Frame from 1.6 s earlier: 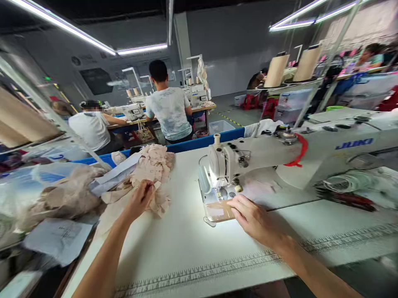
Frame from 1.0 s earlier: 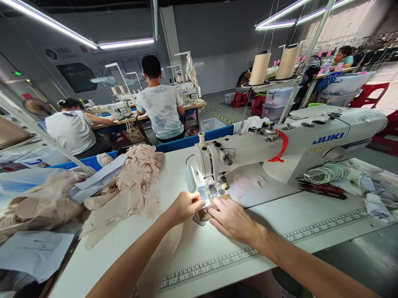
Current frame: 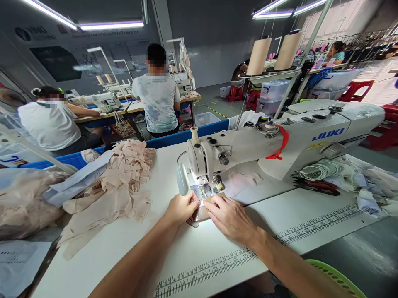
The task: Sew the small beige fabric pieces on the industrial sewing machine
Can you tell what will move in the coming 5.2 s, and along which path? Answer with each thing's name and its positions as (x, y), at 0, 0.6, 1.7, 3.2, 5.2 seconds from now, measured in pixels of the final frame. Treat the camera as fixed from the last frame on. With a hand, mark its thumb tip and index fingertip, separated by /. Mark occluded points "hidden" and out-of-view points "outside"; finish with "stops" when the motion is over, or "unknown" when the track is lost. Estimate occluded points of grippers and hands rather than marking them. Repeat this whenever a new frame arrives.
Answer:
beige mesh fabric strip: (174, 233) (155, 239) (164, 219) (158, 253) hidden
left hand: (196, 202)/(195, 206) (201, 221)/(208, 212) (201, 207)/(204, 206) (186, 199)/(180, 208) (161, 232)/(160, 243)
right hand: (212, 210)/(208, 211) (209, 213)/(205, 211) (217, 199)/(213, 202) unknown

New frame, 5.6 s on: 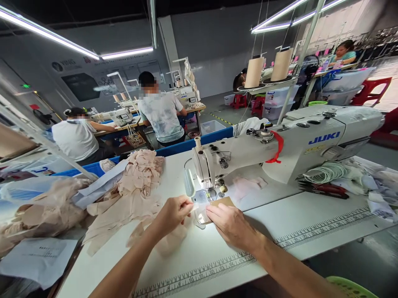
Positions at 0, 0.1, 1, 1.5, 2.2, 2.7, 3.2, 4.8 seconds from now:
beige mesh fabric strip: (169, 238) (183, 242) (184, 232) (164, 225) (160, 224) (160, 225) (161, 219) outside
small sheer pink fabric piece: (201, 214) (204, 213) (210, 212) hidden hidden hidden hidden hidden
left hand: (192, 206)/(190, 213) (204, 205)/(200, 208) (206, 203)/(201, 206) (202, 206)/(207, 210) (205, 212)/(210, 207) (206, 211)/(211, 207) (206, 208)/(211, 206) outside
right hand: (219, 220)/(211, 221) (218, 220)/(211, 221) (223, 211)/(214, 211) (220, 213)/(213, 212) (227, 202)/(220, 203) (220, 192)/(220, 197) (221, 190)/(223, 198) outside

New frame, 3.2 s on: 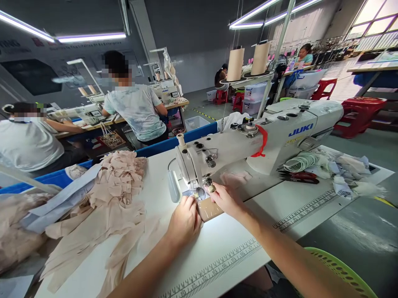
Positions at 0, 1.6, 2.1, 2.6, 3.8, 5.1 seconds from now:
beige mesh fabric strip: (143, 232) outside hidden hidden hidden hidden
small sheer pink fabric piece: hidden hidden hidden (229, 189) hidden (190, 221)
left hand: (194, 211)/(199, 207) outside unknown
right hand: (209, 189)/(211, 198) outside outside (240, 181)/(237, 183) (244, 183)/(245, 185) (199, 224)/(200, 223)

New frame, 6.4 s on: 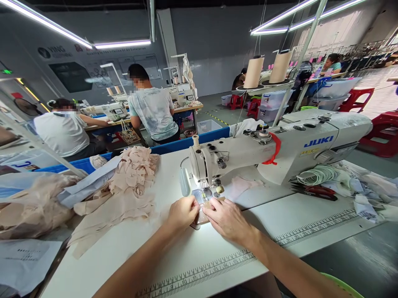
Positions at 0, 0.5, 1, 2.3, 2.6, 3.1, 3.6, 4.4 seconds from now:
beige mesh fabric strip: (174, 236) (154, 245) (164, 217) (167, 211) (159, 226) (160, 268) (155, 273) hidden
small sheer pink fabric piece: (201, 214) (204, 213) hidden hidden (199, 208) (195, 215) (190, 221) (199, 215)
left hand: (194, 206)/(194, 211) (201, 225)/(208, 216) (201, 210)/(207, 203) (199, 206)/(205, 200) (188, 200)/(189, 203) (186, 226)/(184, 228) (173, 228)/(171, 237) (140, 204)/(144, 205)
right hand: (210, 215)/(205, 213) (210, 216)/(205, 212) (220, 200)/(215, 200) (216, 188)/(220, 198) (212, 202)/(209, 206) (199, 219)/(201, 213) (186, 229)/(193, 219) (210, 207)/(208, 212)

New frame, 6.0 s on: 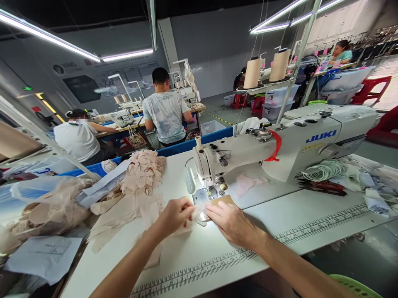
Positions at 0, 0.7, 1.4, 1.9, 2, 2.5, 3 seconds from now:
beige mesh fabric strip: (159, 236) (163, 221) (162, 220) (162, 220) (163, 223) (161, 218) (162, 215)
left hand: (192, 208)/(189, 214) (204, 203)/(203, 206) (202, 204)/(202, 207) (205, 205)/(207, 208) (208, 211)/(212, 211) (209, 211)/(213, 207) (208, 206)/(212, 205)

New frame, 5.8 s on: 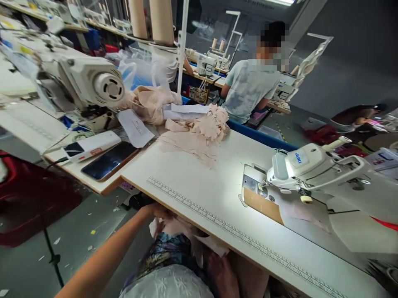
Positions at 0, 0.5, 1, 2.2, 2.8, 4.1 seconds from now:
beige mesh fabric strip: hidden hidden hidden hidden (217, 156) (248, 190)
small sheer pink fabric piece: hidden hidden (295, 206) (286, 212) (263, 201) (259, 198)

